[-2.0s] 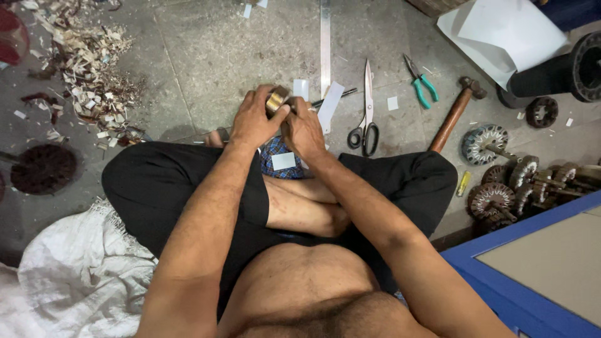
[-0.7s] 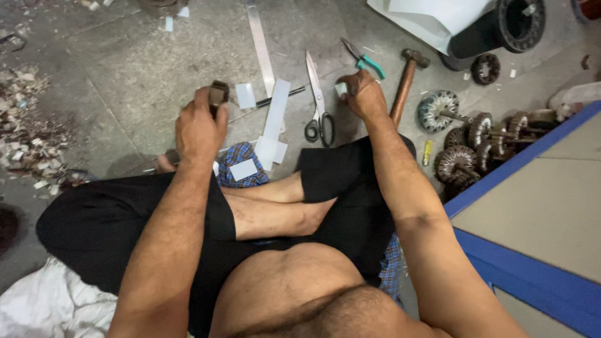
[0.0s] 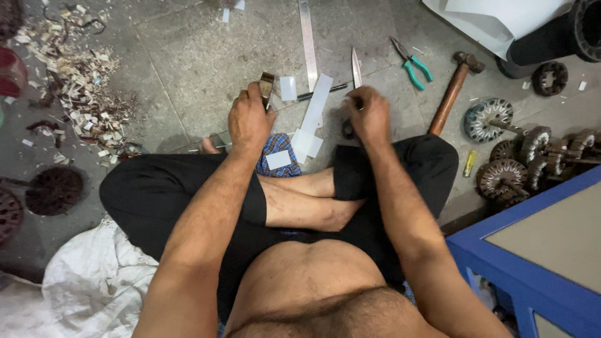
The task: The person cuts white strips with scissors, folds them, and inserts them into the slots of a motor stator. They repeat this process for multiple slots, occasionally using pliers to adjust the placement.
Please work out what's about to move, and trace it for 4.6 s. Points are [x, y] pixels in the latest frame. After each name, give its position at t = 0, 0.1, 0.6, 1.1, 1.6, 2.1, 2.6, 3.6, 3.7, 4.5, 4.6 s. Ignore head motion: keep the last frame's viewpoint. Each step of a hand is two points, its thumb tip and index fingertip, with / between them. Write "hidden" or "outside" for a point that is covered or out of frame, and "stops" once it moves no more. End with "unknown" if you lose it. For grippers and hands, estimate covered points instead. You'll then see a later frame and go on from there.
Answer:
ring-shaped metal motor stator: [267, 87] [267, 87] [265, 88] [265, 88] [265, 88] [265, 88] [245, 90] stops
small white insulation paper piece: [347, 101] [334, 110] [299, 138] [300, 144] [296, 141] [279, 117] [257, 105] hidden hidden [256, 107] [254, 107]
left hand: [270, 110]/[256, 89] [273, 109]/[257, 87] [299, 144]/[299, 144] [295, 138]/[293, 134] [291, 139]/[287, 136] [268, 90]/[247, 70] [248, 104]/[230, 90] [243, 108]/[230, 88] [244, 108]/[230, 88] [245, 104]/[232, 86] [245, 102]/[232, 87]
right hand: [346, 102]/[351, 97] [332, 111]/[338, 106] [311, 145]/[304, 138] [309, 135]/[306, 131] [298, 151]/[297, 132] [283, 120]/[285, 112] [263, 104]/[264, 102] [262, 112]/[258, 107] [260, 112]/[260, 108] [260, 110]/[261, 102] [259, 110]/[261, 101]

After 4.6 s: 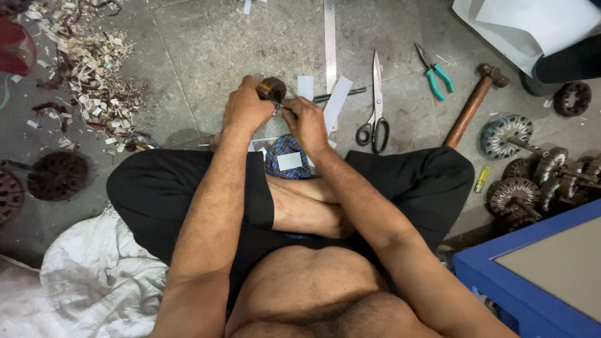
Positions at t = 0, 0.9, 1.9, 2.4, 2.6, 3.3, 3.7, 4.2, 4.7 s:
ring-shaped metal motor stator: [270, 90] [270, 89] [292, 98] [328, 80] [333, 86] [344, 109] [338, 129] [329, 112] [282, 91]
left hand: [268, 101]/[255, 85] [272, 100]/[256, 84] [289, 80]/[280, 88] [303, 88]/[308, 80] [310, 94]/[314, 87] [310, 138]/[319, 101] [303, 151]/[311, 108] [301, 131]/[313, 90] [272, 83]/[280, 81]
right hand: [282, 111]/[285, 102] [283, 121]/[283, 107] [289, 116]/[297, 101] [354, 96]/[334, 79] [362, 102]/[339, 81] [355, 148]/[396, 78] [347, 168]/[394, 107] [330, 151]/[367, 99] [274, 116]/[290, 97]

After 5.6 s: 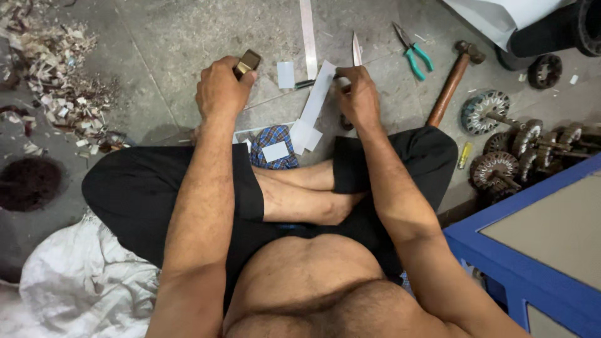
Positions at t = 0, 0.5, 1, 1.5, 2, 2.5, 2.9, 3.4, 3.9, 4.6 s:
ring-shaped metal motor stator: [247, 65] [245, 73] [253, 83] [265, 95] stops
small white insulation paper rectangle: [285, 74] [288, 73] [292, 90] [328, 218] [361, 249] [390, 263] [389, 269] [376, 269] [365, 274] [375, 268]
long translucent white strip: [314, 104] [318, 96] [319, 131] [344, 131] stops
black pen: [318, 81] [327, 77] [316, 108] [347, 109] stops
left hand: [254, 78]/[240, 65] [240, 93]/[232, 72] [270, 88]/[268, 64] [309, 212]/[309, 202] [331, 234]/[334, 224] [355, 237]/[358, 226] [356, 235]/[358, 225] [343, 232]/[346, 223] [342, 236]/[344, 227] [349, 237]/[349, 231]
right hand: [334, 91]/[338, 73] [290, 93]/[287, 57] [297, 88]/[299, 74] [328, 213]/[324, 203] [351, 235]/[350, 228] [367, 231]/[365, 223] [366, 233]/[366, 226] [364, 235]/[363, 230] [360, 238]/[358, 229] [362, 230]/[359, 222]

